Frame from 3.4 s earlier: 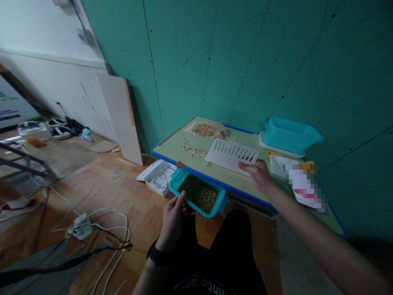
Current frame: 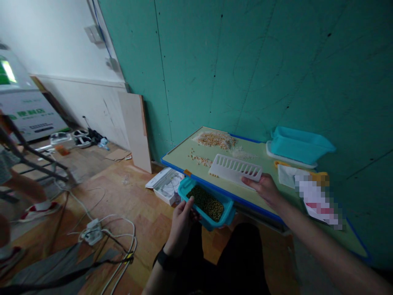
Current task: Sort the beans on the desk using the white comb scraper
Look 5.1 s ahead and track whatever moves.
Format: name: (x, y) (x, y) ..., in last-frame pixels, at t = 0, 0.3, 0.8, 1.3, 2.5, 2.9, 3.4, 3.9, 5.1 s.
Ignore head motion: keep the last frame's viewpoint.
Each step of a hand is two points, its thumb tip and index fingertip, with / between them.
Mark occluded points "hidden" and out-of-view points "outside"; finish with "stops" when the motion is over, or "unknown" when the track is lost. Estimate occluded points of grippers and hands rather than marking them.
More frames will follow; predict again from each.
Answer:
teal tub of green beans: (206, 203) (204, 202) (204, 202) (204, 202) (203, 202) (203, 202) (203, 202) (203, 202) (193, 198)
white slotted comb scraper: (235, 170) (231, 181) (234, 160) (236, 161) (232, 166) (232, 166) (231, 168) (230, 169) (223, 158)
left hand: (196, 197)/(192, 207) (191, 195)/(189, 204) (192, 199)/(191, 209) (192, 199)/(191, 208) (192, 199)/(190, 209) (192, 199)/(191, 208) (191, 199)/(191, 208) (190, 196)/(190, 204) (181, 192)/(181, 197)
right hand: (241, 179)/(240, 176) (237, 189)/(235, 185) (238, 168)/(239, 163) (240, 167)/(242, 162) (239, 171)/(239, 164) (239, 172)/(237, 165) (239, 175)/(236, 167) (236, 177)/(235, 169) (225, 165)/(227, 162)

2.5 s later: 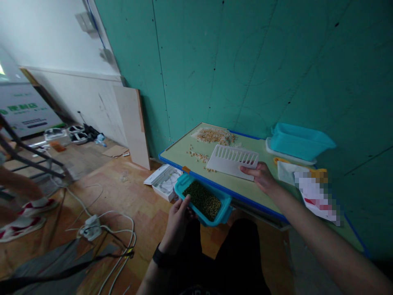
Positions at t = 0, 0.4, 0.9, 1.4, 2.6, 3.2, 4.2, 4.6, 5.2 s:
teal tub of green beans: (203, 199) (202, 199) (203, 199) (202, 199) (193, 195) stops
white slotted comb scraper: (232, 162) (232, 163) (231, 165) (229, 165) (222, 155) (220, 162) (220, 154) (233, 157) (230, 159)
left hand: (191, 196)/(189, 206) (191, 197)/(190, 205) (190, 196)/(190, 205) (189, 193)/(189, 201) (180, 190)/(180, 194) (178, 189)/(180, 193) (177, 188)/(176, 196) (179, 192)/(179, 199) (182, 193)/(184, 193)
right hand: (239, 168)/(239, 161) (240, 169)/(237, 162) (239, 172)/(236, 164) (236, 174)/(235, 166) (225, 162)/(227, 159) (225, 170)/(225, 166) (222, 161)/(225, 160) (235, 163)/(237, 160) (233, 165)/(235, 163)

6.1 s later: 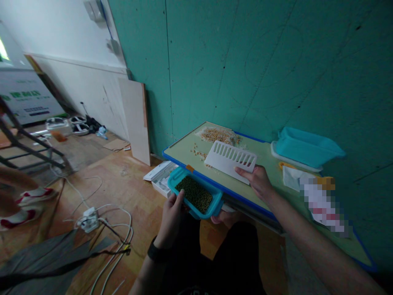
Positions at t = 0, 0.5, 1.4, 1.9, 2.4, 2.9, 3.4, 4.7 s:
white slotted comb scraper: (230, 161) (231, 159) (222, 160) (218, 161) (218, 162) (233, 170) (233, 172) (230, 171)
right hand: (233, 169)/(235, 166) (235, 167)/(236, 163) (227, 167)/(228, 163) (222, 168)/(223, 165) (222, 168)/(223, 166) (237, 178)/(238, 171) (237, 181)/(238, 175) (234, 177)/(234, 172)

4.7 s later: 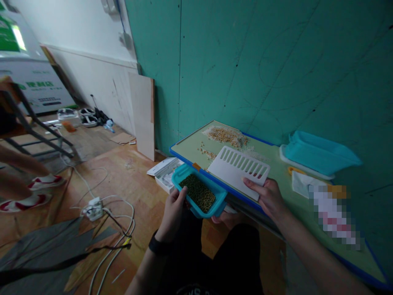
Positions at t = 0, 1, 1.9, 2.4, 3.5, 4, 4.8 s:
white slotted comb scraper: (238, 172) (231, 168) (215, 181) (210, 180) (254, 175) (233, 171) (234, 156)
right hand: (243, 179)/(243, 173) (235, 174)/(235, 170) (225, 195)/(219, 184) (233, 194)/(217, 181) (255, 186)/(256, 192) (231, 182)/(228, 187) (234, 166)/(232, 171)

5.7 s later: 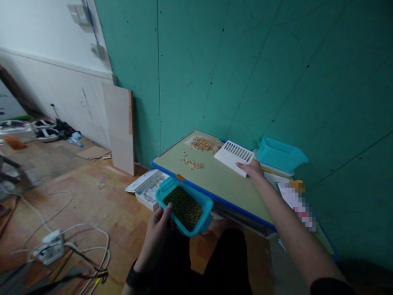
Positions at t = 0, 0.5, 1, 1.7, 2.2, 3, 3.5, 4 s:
white slotted comb scraper: (229, 157) (236, 153) (204, 148) (200, 154) (198, 156) (198, 159) (201, 165) (204, 161)
left hand: (173, 205)/(173, 212) (174, 206)/(173, 212) (176, 206)/(177, 204) (176, 207)/(177, 207) (176, 208)/(177, 208) (176, 207)/(176, 210) (176, 201)/(175, 208) (177, 199)/(174, 207)

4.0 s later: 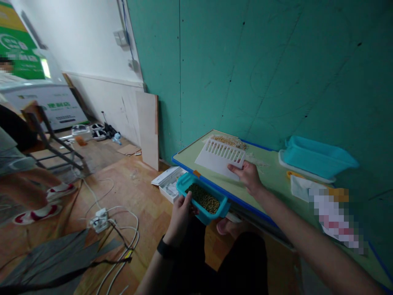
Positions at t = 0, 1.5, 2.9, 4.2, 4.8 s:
white slotted comb scraper: (220, 159) (224, 155) (219, 157) (215, 163) (216, 169)
left hand: (193, 192)/(190, 200) (195, 200)/(194, 206) (196, 199)/(195, 204) (190, 192)/(190, 196) (191, 190)/(189, 195)
right hand: (226, 165)/(229, 164) (229, 160)/(231, 158) (224, 163)/(226, 160) (221, 169)/(222, 166) (222, 178)/(220, 169)

